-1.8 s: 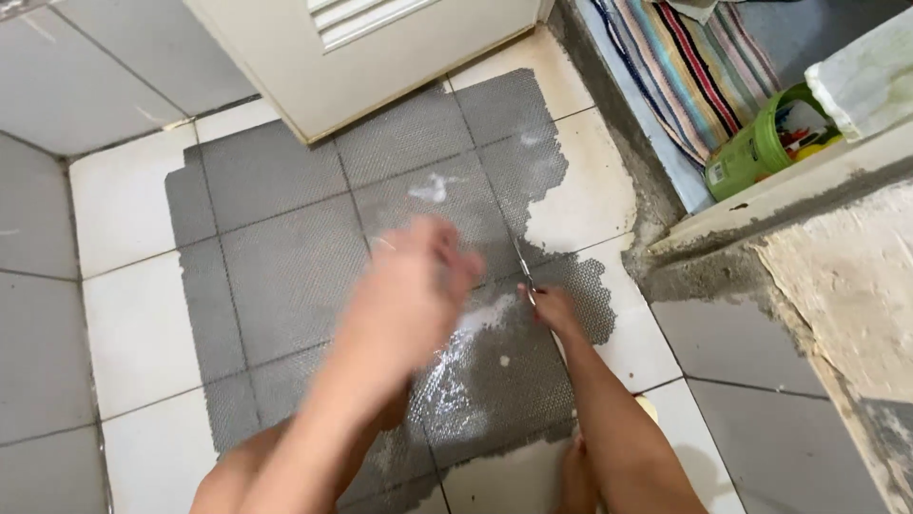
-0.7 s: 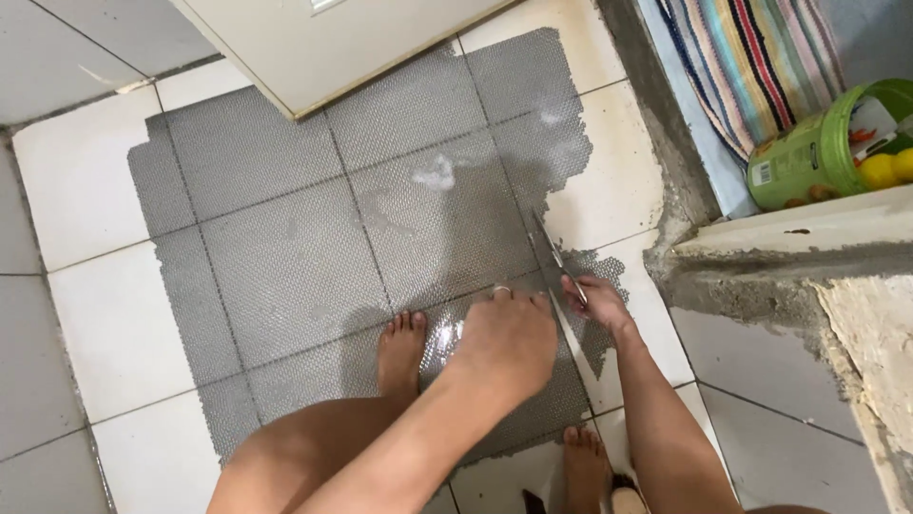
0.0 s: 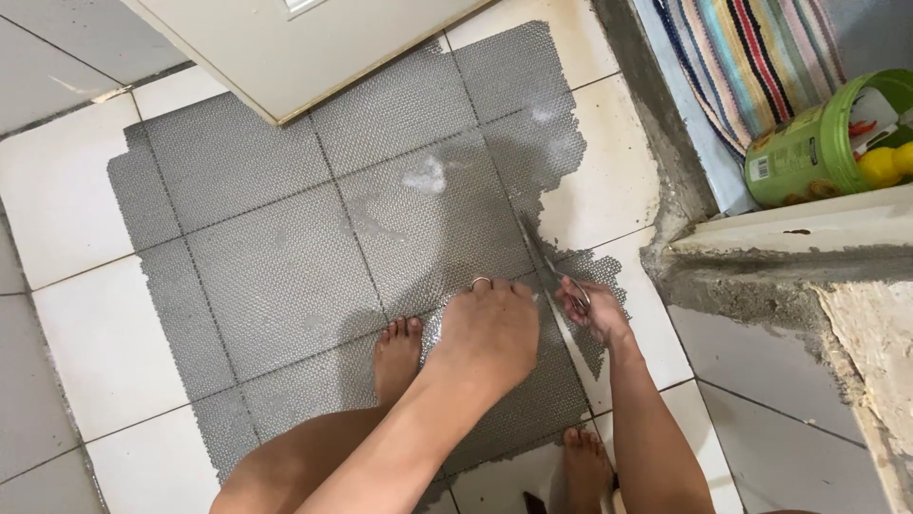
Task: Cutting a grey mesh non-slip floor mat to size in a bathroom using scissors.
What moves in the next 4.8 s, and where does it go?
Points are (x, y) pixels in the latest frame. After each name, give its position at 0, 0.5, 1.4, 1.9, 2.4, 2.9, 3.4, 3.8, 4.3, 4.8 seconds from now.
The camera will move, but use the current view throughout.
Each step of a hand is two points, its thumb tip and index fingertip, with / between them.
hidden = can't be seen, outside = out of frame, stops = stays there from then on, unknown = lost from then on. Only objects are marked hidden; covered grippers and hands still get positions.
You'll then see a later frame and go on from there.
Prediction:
metal scissors: (551, 268) (576, 266) (535, 241) (533, 242) (536, 245) (524, 225) stops
right hand: (563, 278)/(561, 297) (577, 292)/(574, 308) (575, 238)/(545, 270) (565, 242)/(546, 272) (557, 244)/(546, 277) (527, 246)/(534, 262) (520, 253)/(533, 268) (535, 230)/(540, 256) (532, 228)/(537, 258) (520, 243)/(534, 263)

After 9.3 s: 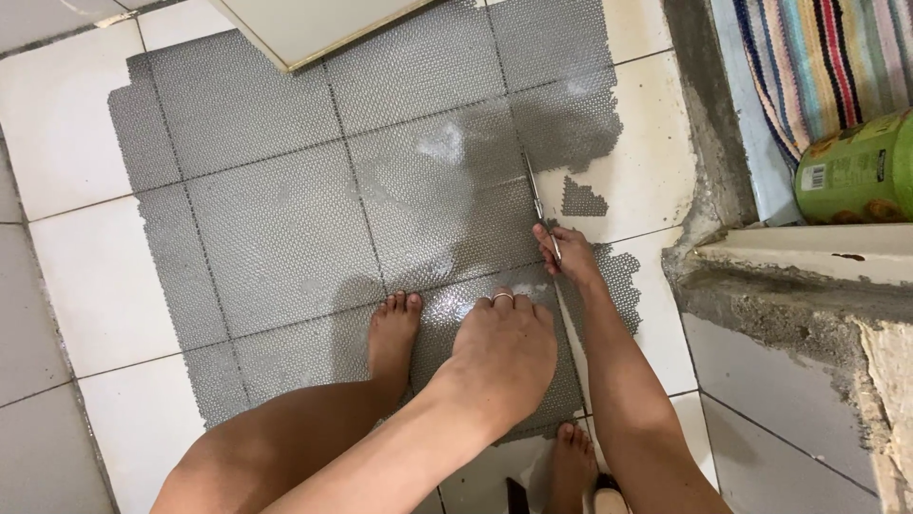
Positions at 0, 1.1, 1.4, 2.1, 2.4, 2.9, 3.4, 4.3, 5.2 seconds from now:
metal scissors: (539, 208) (539, 195) (538, 194) (535, 187) (534, 186) (531, 186) (535, 187) (532, 169) (537, 172)
right hand: (534, 224)/(545, 250) (535, 211)/(545, 239) (534, 210)/(545, 237) (530, 198)/(540, 226) (530, 200)/(541, 228) (528, 204)/(541, 227) (547, 188)/(542, 224) (528, 185)/(539, 212) (542, 170)/(545, 205)

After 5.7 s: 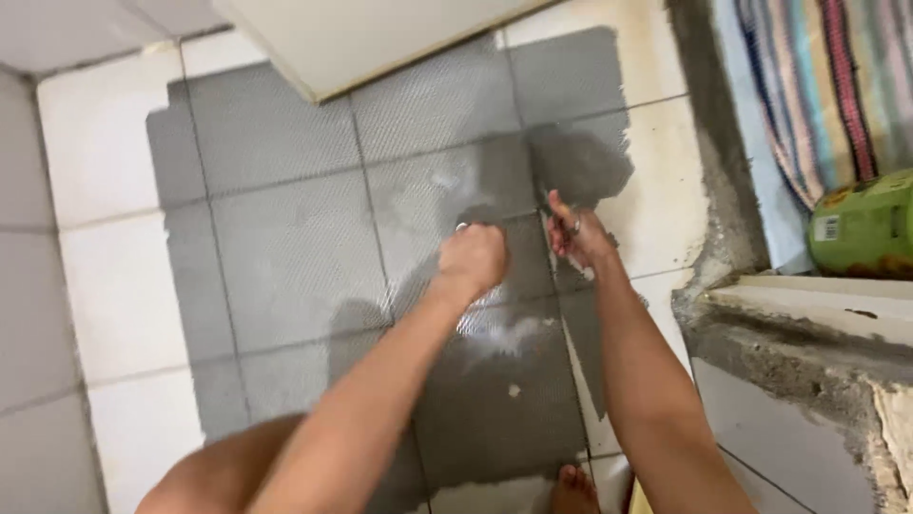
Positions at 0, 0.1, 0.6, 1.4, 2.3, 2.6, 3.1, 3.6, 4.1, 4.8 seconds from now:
metal scissors: (544, 191) (541, 193) (540, 179) (538, 175) (540, 166) (537, 153) (537, 144) (534, 137) (528, 131) (525, 120)
large grey mesh mat: (371, 264) (371, 264) (371, 264) (362, 251) (367, 250) (366, 250) (367, 249) (365, 247) stops
left hand: (495, 248)/(494, 250) (508, 233)/(502, 225) (513, 221)/(523, 193) (512, 194)/(518, 170) (521, 200)/(516, 171) (513, 192)/(514, 174) (510, 188)/(510, 181) (508, 212)/(481, 168) (498, 211)/(482, 174) (496, 207)/(481, 174)
right hand: (554, 189)/(555, 227) (548, 187)/(551, 224) (551, 183)/(552, 220) (540, 188)/(544, 222) (533, 175)/(540, 206) (531, 167)/(542, 198) (531, 156)/(542, 190) (520, 152)/(533, 180) (521, 145)/(528, 176) (515, 133)/(525, 165)

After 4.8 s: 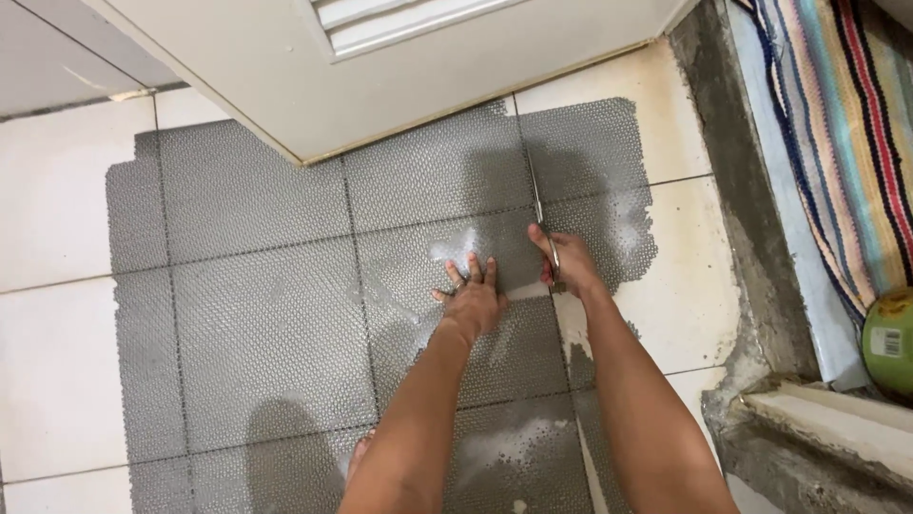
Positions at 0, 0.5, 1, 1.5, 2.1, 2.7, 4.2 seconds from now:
metal scissors: (539, 211) (538, 205) (540, 192) (540, 190) (542, 188) (544, 188) (536, 167)
right hand: (529, 225)/(536, 254) (526, 223)/(538, 245) (530, 209)/(546, 240) (536, 206)/(548, 238) (540, 204)/(550, 237) (556, 183)/(555, 224) (521, 176)/(541, 205)

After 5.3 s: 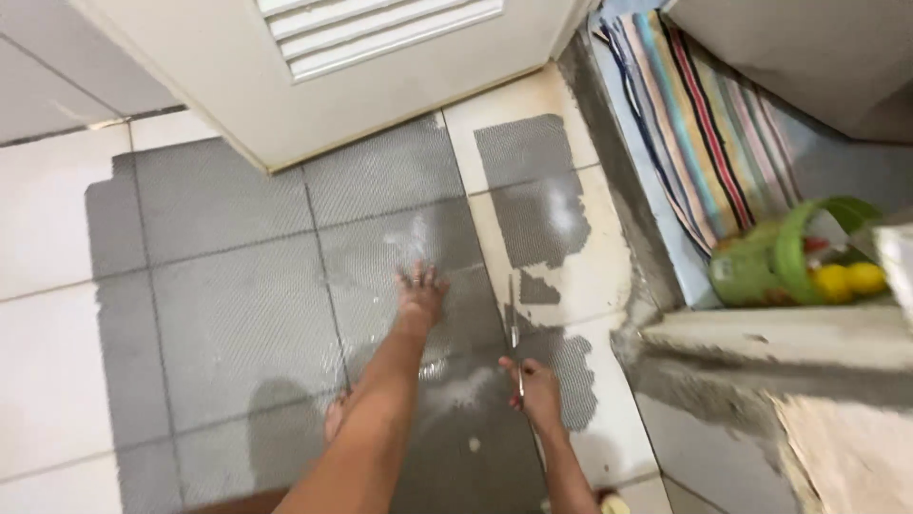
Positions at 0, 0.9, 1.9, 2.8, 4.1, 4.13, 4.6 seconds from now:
metal scissors: (515, 334) (570, 511) outside outside outside outside outside
left hand: (438, 311)/(447, 280) outside/(373, 470) outside outside outside/(533, 513) outside outside/(534, 501)
right hand: (503, 359)/(512, 380) outside outside outside outside outside outside

